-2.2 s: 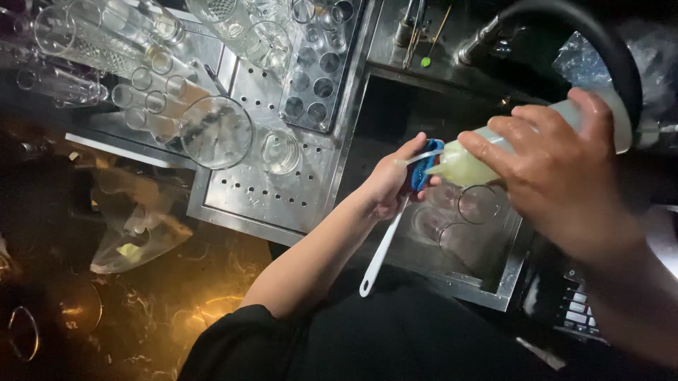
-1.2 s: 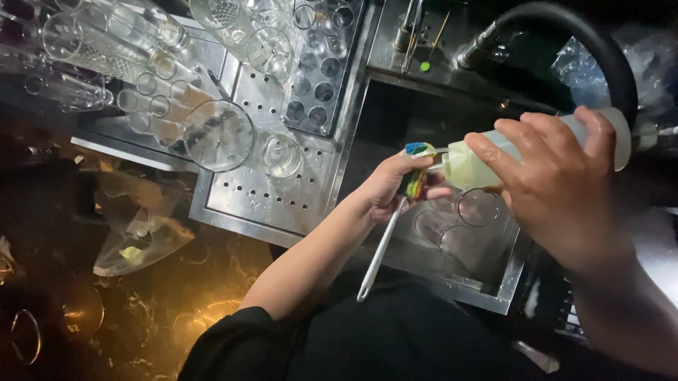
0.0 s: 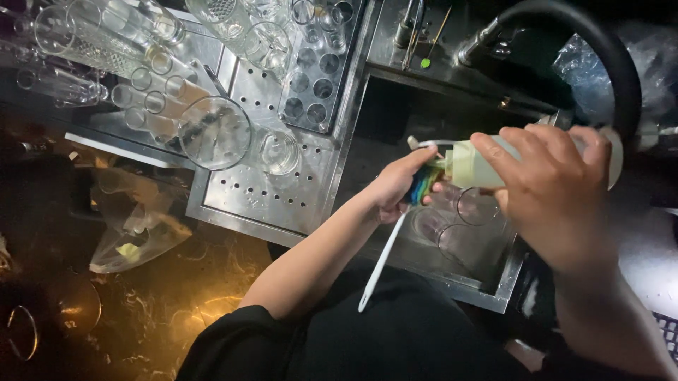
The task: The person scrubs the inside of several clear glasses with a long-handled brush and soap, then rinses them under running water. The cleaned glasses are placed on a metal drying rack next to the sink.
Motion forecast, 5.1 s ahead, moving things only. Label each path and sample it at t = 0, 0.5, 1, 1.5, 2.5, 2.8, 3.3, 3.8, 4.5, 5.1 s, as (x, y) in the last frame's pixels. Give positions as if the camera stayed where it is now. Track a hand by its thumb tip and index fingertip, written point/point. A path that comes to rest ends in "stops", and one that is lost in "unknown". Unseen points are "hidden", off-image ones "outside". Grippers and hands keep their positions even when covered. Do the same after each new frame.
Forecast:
translucent squeeze bottle of dish soap: (530, 162) (575, 191) (667, 106) (582, 44) (571, 45) stops
white-handled rainbow sponge brush: (397, 228) (393, 229) (394, 227) (396, 222) (398, 220) (405, 212) (419, 207) (428, 205) (412, 198) (422, 200)
left hand: (436, 145)/(447, 173) (422, 143)/(415, 157) (413, 147)/(407, 157) (408, 146)/(403, 149) (388, 143)/(385, 154) (382, 138)/(382, 148) (407, 134)/(405, 142) (420, 128)/(415, 141) (404, 128)/(400, 137) (419, 137)/(414, 141)
right hand: (505, 185)/(479, 139) (566, 217)/(646, 168) outside (566, 56)/(672, 7) (672, 135)/outside (409, 239)/(420, 201) (433, 245)/(414, 238) (445, 228)/(422, 237) (422, 231)/(430, 209) (436, 234)/(438, 218)

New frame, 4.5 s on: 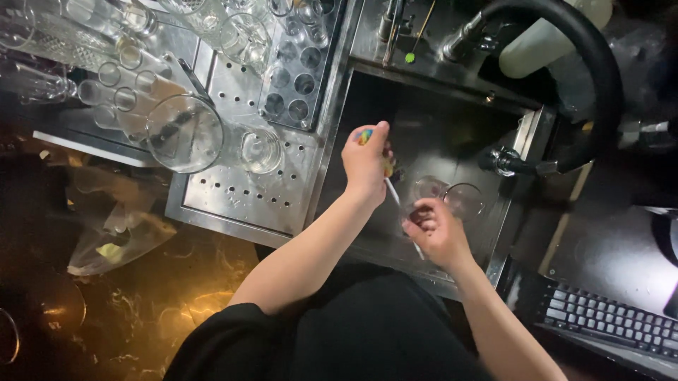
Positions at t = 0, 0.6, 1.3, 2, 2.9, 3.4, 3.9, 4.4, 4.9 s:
white-handled rainbow sponge brush: (395, 195) (405, 197) (409, 183) (393, 184) (412, 165) (396, 166) (415, 168) (407, 161) (413, 159)
tall flared clear glass: hidden hidden hidden hidden (401, 199) (426, 226) (429, 227) (440, 234) (424, 240)
left hand: (386, 124)/(382, 134) (401, 133)/(396, 137) (361, 187)/(361, 193) (346, 194)/(350, 196) (417, 219)/(412, 223) (440, 239)/(455, 255) (427, 252)/(425, 196) (440, 257)/(435, 198) (435, 261)/(426, 208)
right hand: (406, 228)/(414, 206) (421, 230)/(423, 214) (421, 219)/(427, 206) (407, 219)/(411, 205) (415, 199)/(415, 193) (407, 196)/(406, 193) (426, 192)/(419, 192) (423, 194)/(416, 191) (408, 194)/(398, 188)

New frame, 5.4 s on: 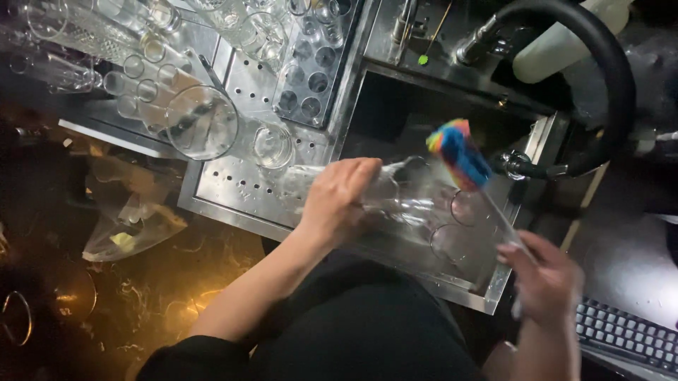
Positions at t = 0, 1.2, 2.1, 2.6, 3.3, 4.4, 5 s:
white-handled rainbow sponge brush: (489, 203) (354, 190) (360, 196) (389, 202) (459, 200) (514, 230) (372, 198)
tall flared clear glass: (366, 195) (351, 191) (358, 187) (359, 189) (346, 187) (351, 196) (360, 199)
left hand: (354, 191)/(377, 165) (380, 188)/(385, 175) (379, 184)/(388, 170) (373, 182)/(386, 170) (366, 180)/(379, 169) (369, 192)/(380, 180) (386, 190)/(394, 183)
right hand: (505, 245)/(503, 240) (391, 199)/(389, 195) (403, 204)/(402, 213) (439, 207)/(431, 209) (518, 214)/(512, 220) (603, 251)/(591, 262) (426, 214)/(425, 219)

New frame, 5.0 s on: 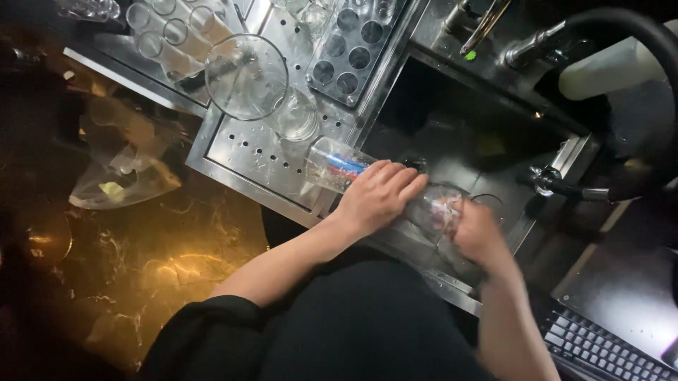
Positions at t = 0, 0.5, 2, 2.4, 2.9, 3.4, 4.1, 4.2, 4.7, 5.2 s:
white-handled rainbow sponge brush: (390, 189) (374, 189) (372, 153) (353, 162) (363, 177) (363, 177) (359, 177) (360, 178) (355, 178) (351, 178)
tall flared clear glass: (383, 188) (377, 189) (291, 125) (289, 150) (293, 147) (292, 148) (288, 157) (288, 159) (288, 161) (285, 165)
left hand: (413, 183)/(422, 177) (405, 186)/(417, 176) (329, 136)/(281, 101) (326, 159)/(278, 122) (322, 172)/(264, 139) (321, 170)/(275, 130) (325, 178)/(263, 131) (325, 173)/(261, 130) (323, 185)/(257, 135) (319, 179)/(261, 151)
right hand: (444, 214)/(441, 219) (432, 204)/(426, 206) (414, 194)/(402, 197) (391, 200)/(380, 202) (388, 214)/(384, 216) (388, 216)/(384, 221) (388, 215)/(384, 218) (392, 214)/(387, 219) (392, 223)/(385, 222) (386, 228)/(380, 222)

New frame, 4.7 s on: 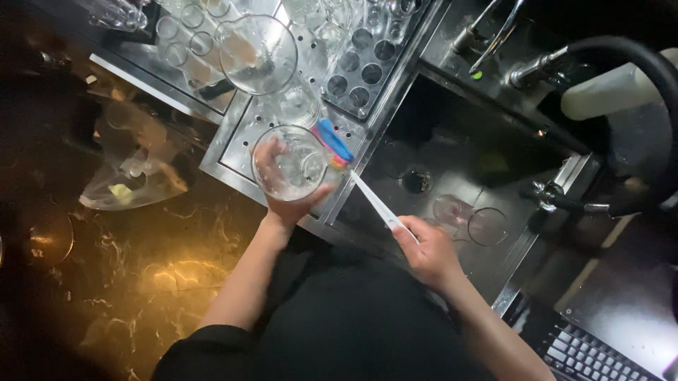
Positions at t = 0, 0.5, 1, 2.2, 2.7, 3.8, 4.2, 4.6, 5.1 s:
tall flared clear glass: (299, 164) (294, 168) (290, 176) (278, 173) (280, 171) (294, 174) stops
left hand: (331, 188)/(270, 139) (327, 183)/(274, 154) (325, 197)/(268, 156) (303, 211)/(249, 150) (317, 184)/(274, 154) (328, 191)/(279, 173) (327, 189)/(295, 181) (325, 191)/(293, 179) (324, 190)/(289, 176)

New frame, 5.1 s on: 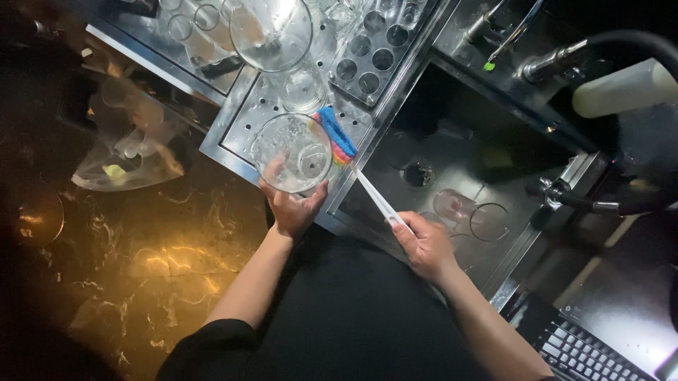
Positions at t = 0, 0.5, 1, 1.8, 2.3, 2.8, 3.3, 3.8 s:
white-handled rainbow sponge brush: (363, 179) (364, 178) (362, 182) (363, 177) (364, 177) (370, 184) (403, 170) (412, 175)
tall flared clear glass: (301, 157) (301, 154) (300, 158) (301, 151) (297, 154) (248, 115) stops
left hand: (328, 179)/(294, 162) (328, 177)/(295, 164) (327, 174)/(293, 161) (326, 175)/(292, 167) (340, 162)/(295, 144) (300, 135)/(239, 117) (323, 165)/(306, 150) (321, 53)/(260, 38)
right hand: (398, 223)/(389, 223) (397, 223)/(389, 223) (396, 225)/(387, 223) (397, 223)/(389, 224) (400, 219)/(392, 222) (408, 226)/(400, 226) (427, 217)/(419, 218) (439, 227)/(427, 221)

